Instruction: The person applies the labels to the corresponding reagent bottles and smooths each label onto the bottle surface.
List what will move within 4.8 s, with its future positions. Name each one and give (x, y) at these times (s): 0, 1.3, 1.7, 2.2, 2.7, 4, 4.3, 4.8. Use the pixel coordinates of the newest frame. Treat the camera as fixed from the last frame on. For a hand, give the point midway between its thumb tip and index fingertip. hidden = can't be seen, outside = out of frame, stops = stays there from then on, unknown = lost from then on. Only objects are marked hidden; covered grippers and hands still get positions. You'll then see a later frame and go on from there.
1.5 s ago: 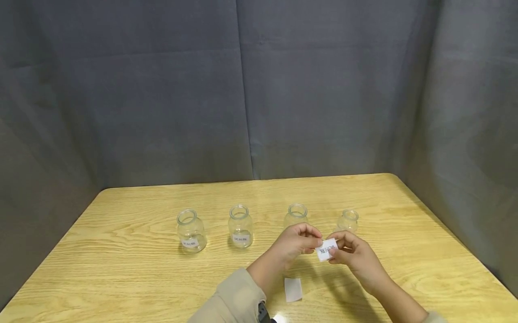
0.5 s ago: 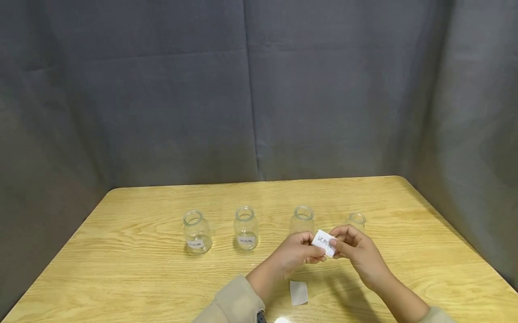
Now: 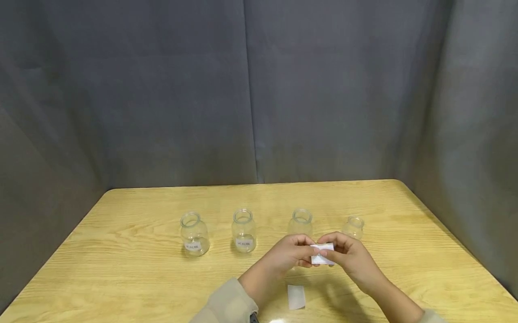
white sticker label with handwriting: (322, 254) (325, 263) stops
left hand: (316, 245) (312, 254) (312, 255) (312, 253) (311, 254) stops
right hand: (317, 241) (321, 251) (320, 253) (320, 252) (320, 253) (317, 253) stops

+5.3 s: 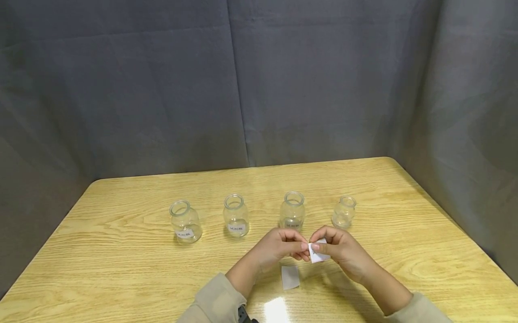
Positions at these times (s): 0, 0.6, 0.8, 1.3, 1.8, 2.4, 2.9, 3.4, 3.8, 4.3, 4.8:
white sticker label with handwriting: (319, 251) (318, 253) (318, 253) (317, 252) (313, 249) (310, 245) (306, 248) (306, 247) (310, 250) (323, 260) (330, 252)
white label backing paper: hidden hidden hidden hidden hidden hidden (303, 246) (304, 247) (304, 253) (310, 256) (312, 254)
right hand: (310, 241) (309, 242) (309, 243) (307, 241) (309, 238) (315, 236) (306, 243) (304, 245) (309, 243) (321, 251) (335, 244)

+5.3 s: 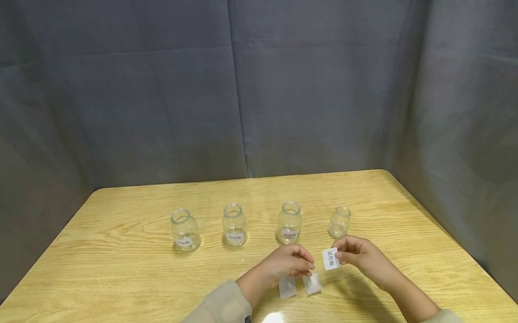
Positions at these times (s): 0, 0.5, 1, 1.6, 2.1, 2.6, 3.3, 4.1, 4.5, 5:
white sticker label with handwriting: (331, 258) (329, 264) (334, 253) (340, 246) (343, 238) (342, 235) (342, 233) (341, 235) (340, 236) hidden
left hand: (311, 258) (319, 248) (326, 242) (331, 239) (332, 234) (332, 229) (332, 227) stops
right hand: (330, 248) (326, 248) (334, 246) (342, 242) (344, 234) (343, 232) (343, 229) (341, 223) (340, 226) unknown

